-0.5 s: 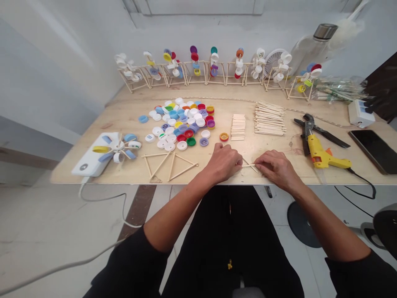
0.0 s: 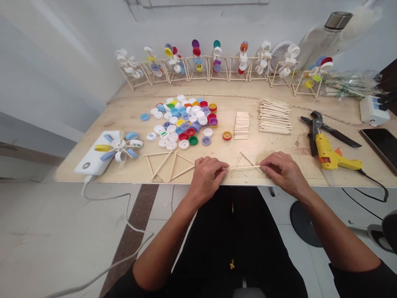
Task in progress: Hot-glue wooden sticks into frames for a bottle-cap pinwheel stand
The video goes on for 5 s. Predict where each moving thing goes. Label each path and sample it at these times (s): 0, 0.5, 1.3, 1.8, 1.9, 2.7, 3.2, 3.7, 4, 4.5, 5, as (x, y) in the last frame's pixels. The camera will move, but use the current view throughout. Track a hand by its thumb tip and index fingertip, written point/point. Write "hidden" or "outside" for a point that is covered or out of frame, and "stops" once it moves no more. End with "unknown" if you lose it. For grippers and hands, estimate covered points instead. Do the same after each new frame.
left hand: (224, 171)/(228, 171) (226, 175)/(229, 178) (227, 175)/(229, 179) (227, 175)/(229, 179) (227, 175)/(229, 179) (228, 176)/(231, 177) (227, 176)/(231, 178) (226, 178)/(230, 176) (227, 183)/(233, 177) (228, 176)/(232, 176) (229, 174)/(233, 176)
right hand: (263, 167)/(261, 169) (265, 171)/(263, 173) (265, 171)/(263, 173) (265, 171)/(262, 172) (265, 171)/(262, 172) (265, 174)/(262, 172) (265, 173)/(263, 174) (268, 176)/(264, 172) (270, 179)/(264, 173) stops

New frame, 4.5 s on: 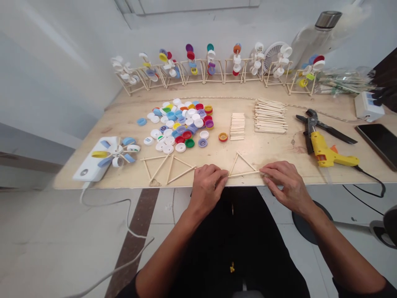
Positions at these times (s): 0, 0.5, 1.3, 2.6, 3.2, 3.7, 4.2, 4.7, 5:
right hand: (267, 179)/(260, 174) (267, 179)/(260, 173) (267, 180)/(261, 172) (267, 179)/(256, 172) (270, 174)/(264, 166) (268, 174)/(263, 170) (269, 173)/(264, 170) (273, 170)/(268, 170) (273, 169)/(268, 171)

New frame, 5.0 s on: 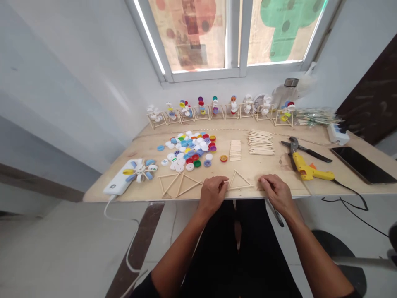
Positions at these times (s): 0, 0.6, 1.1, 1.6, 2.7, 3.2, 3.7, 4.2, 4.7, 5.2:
V-shaped wooden stick frame: (238, 178) (239, 182) (238, 181) (242, 180) (219, 174) stops
wooden stick: (241, 188) (237, 189) (235, 189) (240, 186) (216, 180) (210, 178) stops
left hand: (226, 184)/(228, 183) (237, 177)/(236, 180) (237, 175)/(236, 178) (241, 174)/(237, 177) (210, 174)/(210, 178) (194, 181)/(196, 181) (190, 184)/(191, 188) (186, 183)/(187, 187) (187, 183)/(191, 181) (212, 178)/(215, 178)
right hand: (262, 181)/(259, 183) (262, 182)/(259, 186) (262, 181)/(259, 186) (261, 182)/(259, 186) (261, 181)/(259, 185) (260, 181)/(258, 184) (260, 181)/(258, 184) (259, 181)/(259, 184) (260, 180)/(258, 184) (262, 171)/(259, 171)

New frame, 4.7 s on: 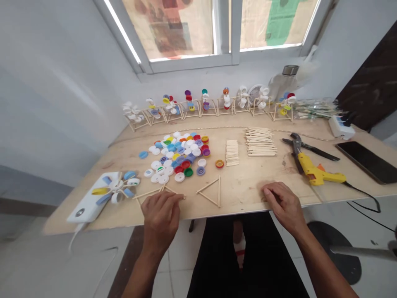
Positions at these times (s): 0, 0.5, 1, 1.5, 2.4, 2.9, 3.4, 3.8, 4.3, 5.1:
wooden stick: hidden hidden hidden (261, 161) (246, 202) (246, 207) (252, 191) (252, 190) (252, 192) (253, 187)
wooden stick: hidden hidden hidden hidden (244, 204) (244, 209) (250, 193) (249, 191) (247, 190) hidden
left hand: (177, 202)/(183, 199) (209, 195)/(213, 194) (204, 194)/(207, 191) (204, 194)/(207, 190) (243, 196)/(244, 195) (249, 199)/(246, 203) (250, 212)/(248, 193) (247, 209)/(250, 193) (244, 207)/(247, 193) (241, 200)/(242, 193)
right hand: (266, 191)/(263, 195) (268, 179)/(264, 178) (263, 157)/(262, 159) (263, 159)/(264, 162) (242, 201)/(245, 203) (243, 206)/(245, 208) (249, 191)/(251, 191) (249, 191)/(251, 190) (250, 191)/(252, 190) (257, 187)/(258, 189)

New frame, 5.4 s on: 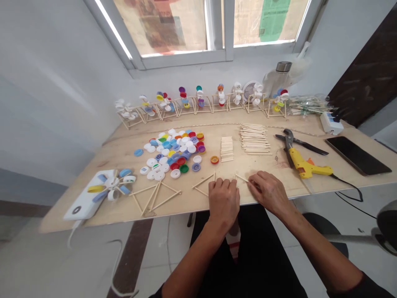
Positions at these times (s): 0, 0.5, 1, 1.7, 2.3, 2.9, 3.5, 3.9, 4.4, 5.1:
yellow hot glue gun: (305, 166) (305, 166) (305, 166) (305, 166) (305, 166) (305, 166) (305, 166) (302, 167) (304, 166) (263, 176)
right hand: (250, 183)/(251, 185) (250, 182)/(249, 184) (250, 182)/(249, 184) (250, 182)/(249, 185) (250, 182)/(249, 185) (250, 183)/(249, 186) (273, 177)/(269, 174) (313, 175)/(305, 161) (305, 173)/(302, 165) (259, 183)/(259, 183)

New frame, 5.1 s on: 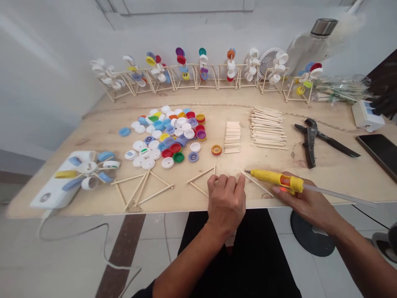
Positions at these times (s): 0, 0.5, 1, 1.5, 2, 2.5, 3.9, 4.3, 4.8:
yellow hot glue gun: (279, 180) (277, 179) (278, 180) (278, 180) (284, 179) (282, 186) (324, 156) (328, 158) (328, 158)
right hand: (274, 189)/(271, 186) (272, 187)/(272, 188) (271, 188)/(272, 189) (271, 188)/(274, 190) (276, 189)/(277, 189) (275, 192)/(279, 195) (326, 164)/(324, 150) (305, 178)/(300, 171) (259, 185)/(263, 190)

